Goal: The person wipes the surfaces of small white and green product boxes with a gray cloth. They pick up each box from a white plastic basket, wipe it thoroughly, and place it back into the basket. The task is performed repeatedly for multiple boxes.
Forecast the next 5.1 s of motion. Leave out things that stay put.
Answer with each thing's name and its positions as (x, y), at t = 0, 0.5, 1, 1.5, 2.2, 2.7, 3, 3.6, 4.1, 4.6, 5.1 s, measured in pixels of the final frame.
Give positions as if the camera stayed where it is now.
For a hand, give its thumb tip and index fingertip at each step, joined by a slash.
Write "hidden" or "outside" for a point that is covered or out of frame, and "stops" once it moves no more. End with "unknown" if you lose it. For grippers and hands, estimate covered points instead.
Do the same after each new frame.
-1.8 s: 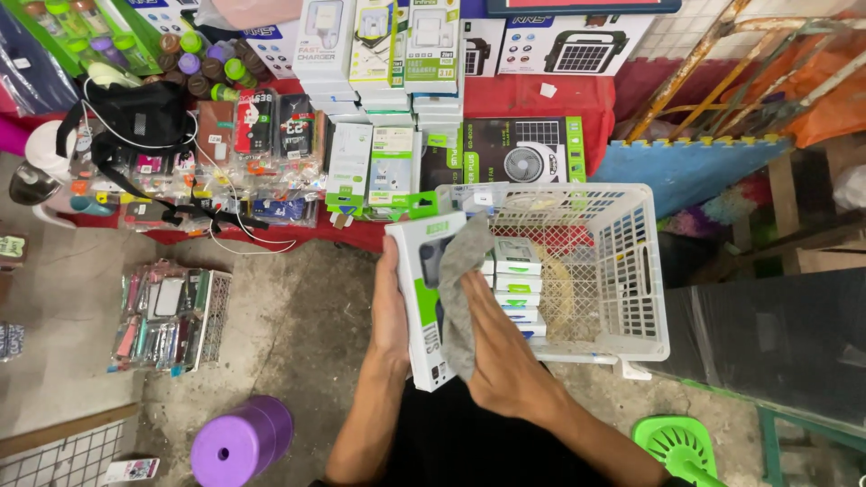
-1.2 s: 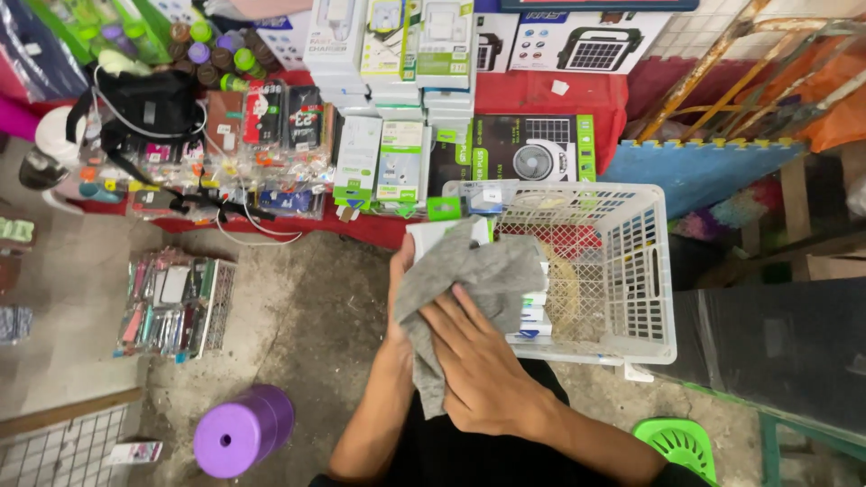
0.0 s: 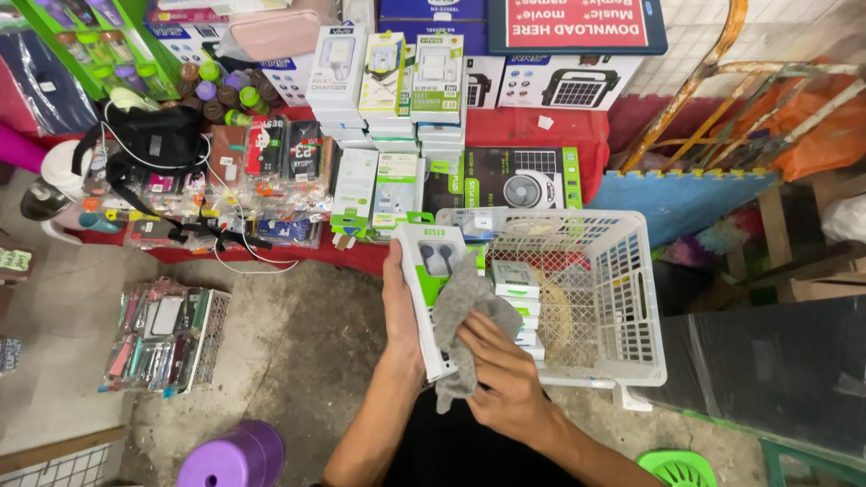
gray cloth: (467, 318) (466, 310) (467, 307) (484, 318) (493, 321) (468, 287) (469, 317) (455, 298) (473, 306) (516, 295) (602, 320)
white and green box picturing dark earbuds: (433, 295) (420, 301) (448, 317) (424, 297) (451, 303) (445, 340) (444, 332) (435, 353) (460, 350) (517, 375) (584, 264)
left hand: (393, 242)/(440, 234) (369, 250)/(411, 232) (408, 269)/(450, 251) (368, 264)/(396, 246) (414, 264)/(408, 240) (428, 294)/(449, 264) (414, 289)/(438, 259) (409, 290)/(440, 275) (447, 300)/(469, 287) (529, 319)/(509, 309) (616, 277)/(570, 202)
right hand: (468, 378)/(456, 354) (504, 362)/(472, 339) (471, 343)/(462, 275) (483, 338)/(474, 299) (487, 320)/(485, 287) (462, 336)/(459, 284) (464, 335)/(473, 279) (460, 388)/(445, 327) (470, 354)/(476, 286) (534, 299)/(523, 292) (625, 320)/(623, 308)

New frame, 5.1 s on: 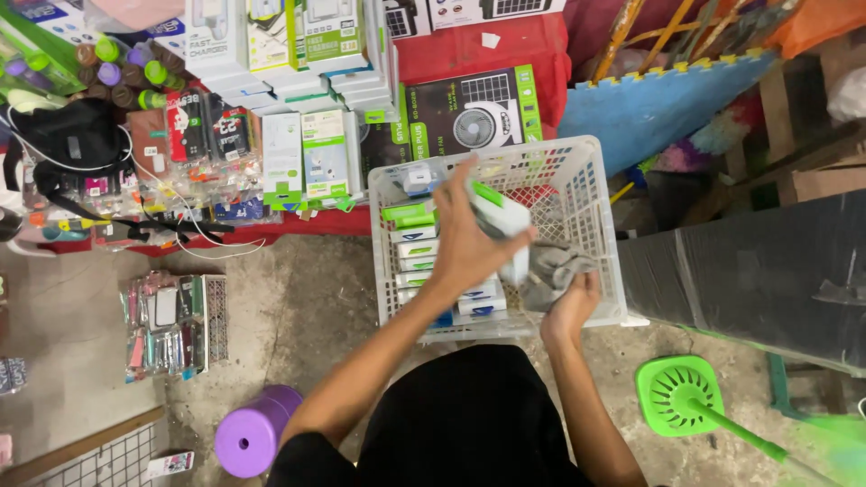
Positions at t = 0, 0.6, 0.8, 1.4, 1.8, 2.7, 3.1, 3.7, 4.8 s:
gray cloth: (552, 271) (549, 281) (553, 279) (556, 282) (552, 284) (511, 286) (495, 291) (478, 250) (507, 270)
white and green box picturing dark earbuds: (498, 227) (480, 213) (481, 205) (479, 227) (477, 219) (458, 220) stops
white earphones box with green sides: (281, 158) (281, 158) (281, 158) (281, 158) (281, 158) (285, 156) (295, 163) (359, 269) (356, 307)
left hand: (535, 237)/(474, 158) (507, 223)/(466, 193) (498, 217)/(469, 183) (476, 230)/(524, 226) (447, 231)/(502, 212) (281, 186)/(251, 183) (282, 191)/(258, 194) (279, 271)/(272, 243) (261, 293)/(338, 248)
right hand: (576, 268)/(573, 255) (567, 282)/(563, 282) (568, 281)/(563, 281) (569, 279)/(563, 274) (568, 283)/(562, 275) (535, 288)/(526, 276) (518, 287)/(507, 262) (499, 280)/(485, 242) (530, 292)/(512, 259)

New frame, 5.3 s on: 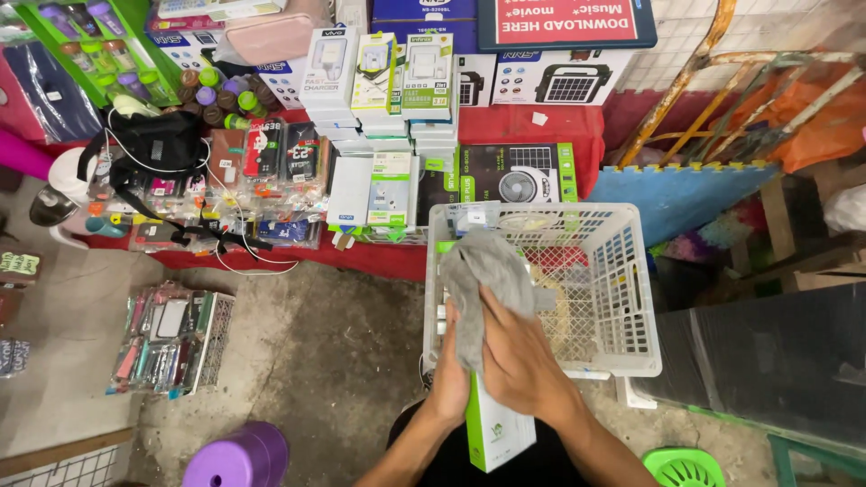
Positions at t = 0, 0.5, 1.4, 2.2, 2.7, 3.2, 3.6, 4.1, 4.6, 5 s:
gray cloth: (483, 281) (511, 300) (456, 316) (460, 346) (471, 299) (450, 328) (462, 333) (434, 359) (453, 371) (474, 312)
white earphones box with green sides: (492, 392) (446, 363) (454, 397) (441, 356) (457, 375) (443, 377) (439, 356) (415, 326) (404, 335) (473, 385)
left hand: (455, 318)/(471, 292) (401, 317)/(431, 295) (419, 319)/(447, 299) (401, 295)/(441, 274) (424, 311)/(450, 295) (414, 306)/(446, 290) (402, 303)/(429, 285) (378, 282)/(421, 267) (355, 287)/(395, 272) (440, 321)/(460, 305)
right hand: (488, 339)/(481, 293) (515, 347)/(506, 292) (449, 373)/(440, 310) (451, 413)/(450, 349) (464, 353)/(465, 299) (447, 386)/(447, 321) (451, 388)/(453, 325) (441, 421)/(431, 359) (453, 402)/(441, 383) (470, 360)/(450, 300)

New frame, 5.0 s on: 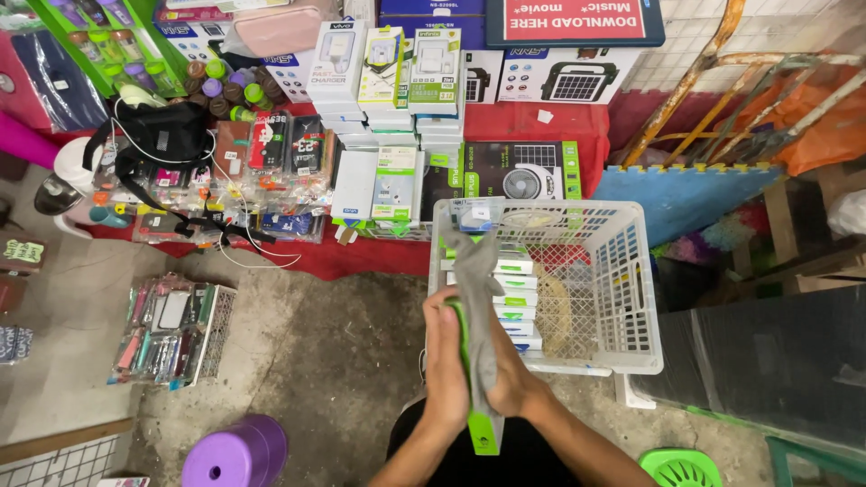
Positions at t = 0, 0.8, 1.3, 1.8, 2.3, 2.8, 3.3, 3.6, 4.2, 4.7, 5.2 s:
gray cloth: (478, 304) (469, 355) (469, 323) (491, 311) (487, 327) (487, 287) (508, 296) (485, 316) (431, 331) (450, 313) (467, 258)
white earphones box with green sides: (476, 376) (433, 291) (446, 315) (474, 350) (463, 341) (471, 368) (482, 357) (460, 337) (396, 303) (436, 340) (489, 362)
left hand: (444, 312)/(464, 298) (371, 271)/(372, 243) (428, 283)/(435, 243) (472, 318)/(449, 265) (464, 307)/(445, 253) (453, 320)/(480, 305) (478, 309)/(474, 270) (450, 289)/(452, 254) (364, 263)/(402, 251) (417, 296)/(445, 274) (482, 326)/(463, 278)
right hand: (473, 351)/(454, 292) (471, 358)/(470, 322) (475, 370)/(468, 321) (470, 325)/(465, 280) (474, 354)/(463, 321) (477, 316)/(470, 281) (493, 297)/(488, 278) (479, 322)/(471, 291) (432, 371)/(416, 326) (451, 353)/(450, 287) (505, 272)/(473, 271)

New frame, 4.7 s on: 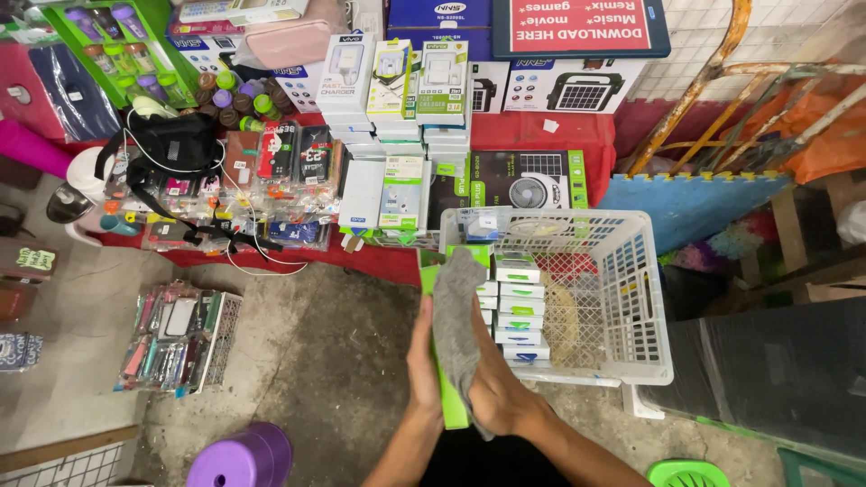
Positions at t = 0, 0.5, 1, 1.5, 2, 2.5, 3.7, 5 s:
gray cloth: (457, 322) (474, 265) (486, 309) (449, 344) (492, 340) (538, 322) (588, 355) (561, 352)
white earphones box with green sides: (444, 349) (497, 372) (469, 348) (422, 303) (460, 328) (611, 366) (538, 253) (514, 254)
left hand: (424, 305)/(453, 282) (490, 336)/(470, 287) (457, 303)/(452, 263) (402, 280)/(438, 274) (437, 291)/(464, 282) (638, 367)/(606, 295) (520, 271)/(543, 247) (418, 222)/(368, 198)
right hand: (459, 362)/(457, 296) (513, 279)/(480, 279) (487, 329)/(463, 307) (441, 396)/(439, 334) (488, 358)/(472, 330) (594, 343)/(570, 322) (614, 349)/(594, 342) (609, 359)/(574, 339)

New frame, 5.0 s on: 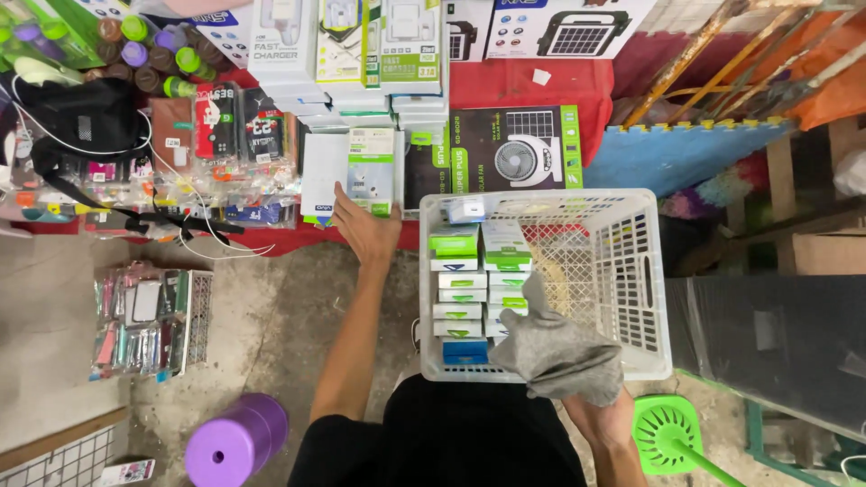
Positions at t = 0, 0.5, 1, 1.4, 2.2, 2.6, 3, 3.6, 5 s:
gray cloth: (558, 352) (551, 328) (401, 347) (523, 309) (449, 373) (484, 343) (477, 370) (441, 391) (529, 312)
white, green and pale blue charger box: (369, 172) (342, 243) (403, 335) (470, 407) (420, 343) (465, 392) (435, 361) (390, 328) (491, 395)
left hand: (396, 205)/(334, 183) (304, 281)/(222, 223) (359, 330)/(404, 302) (449, 408)/(483, 324) (408, 326)/(437, 292) (419, 341)/(471, 302) (381, 336)/(429, 272) (318, 318)/(372, 260) (458, 340)/(502, 327)
right hand: (609, 362)/(571, 336) (599, 349)/(565, 305) (381, 405)/(378, 342) (474, 360)/(514, 289) (437, 437)/(421, 370) (470, 373)/(471, 303) (454, 412)/(465, 328) (448, 449)/(430, 387) (510, 310)/(491, 281)

